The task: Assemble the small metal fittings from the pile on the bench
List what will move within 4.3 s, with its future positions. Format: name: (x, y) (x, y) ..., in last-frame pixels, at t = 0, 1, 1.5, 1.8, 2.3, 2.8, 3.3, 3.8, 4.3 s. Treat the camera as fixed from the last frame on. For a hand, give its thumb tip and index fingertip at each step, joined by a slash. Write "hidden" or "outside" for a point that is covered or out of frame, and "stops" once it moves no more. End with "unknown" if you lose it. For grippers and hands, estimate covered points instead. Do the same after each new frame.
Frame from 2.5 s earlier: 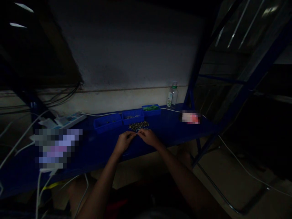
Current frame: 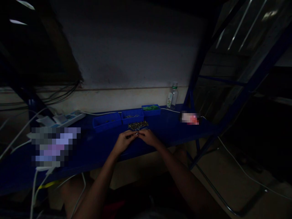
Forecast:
small metal fitting: (137, 134) (137, 133) (137, 133) (137, 134) (128, 119) hidden hidden hidden hidden
left hand: (137, 135)/(139, 132) (135, 135)/(137, 134) (136, 134)/(137, 132) (136, 136)/(136, 136) (129, 121)/(128, 121) (132, 126)/(130, 125) (133, 134)/(133, 133) (132, 134)/(134, 133) (135, 135)/(136, 135)

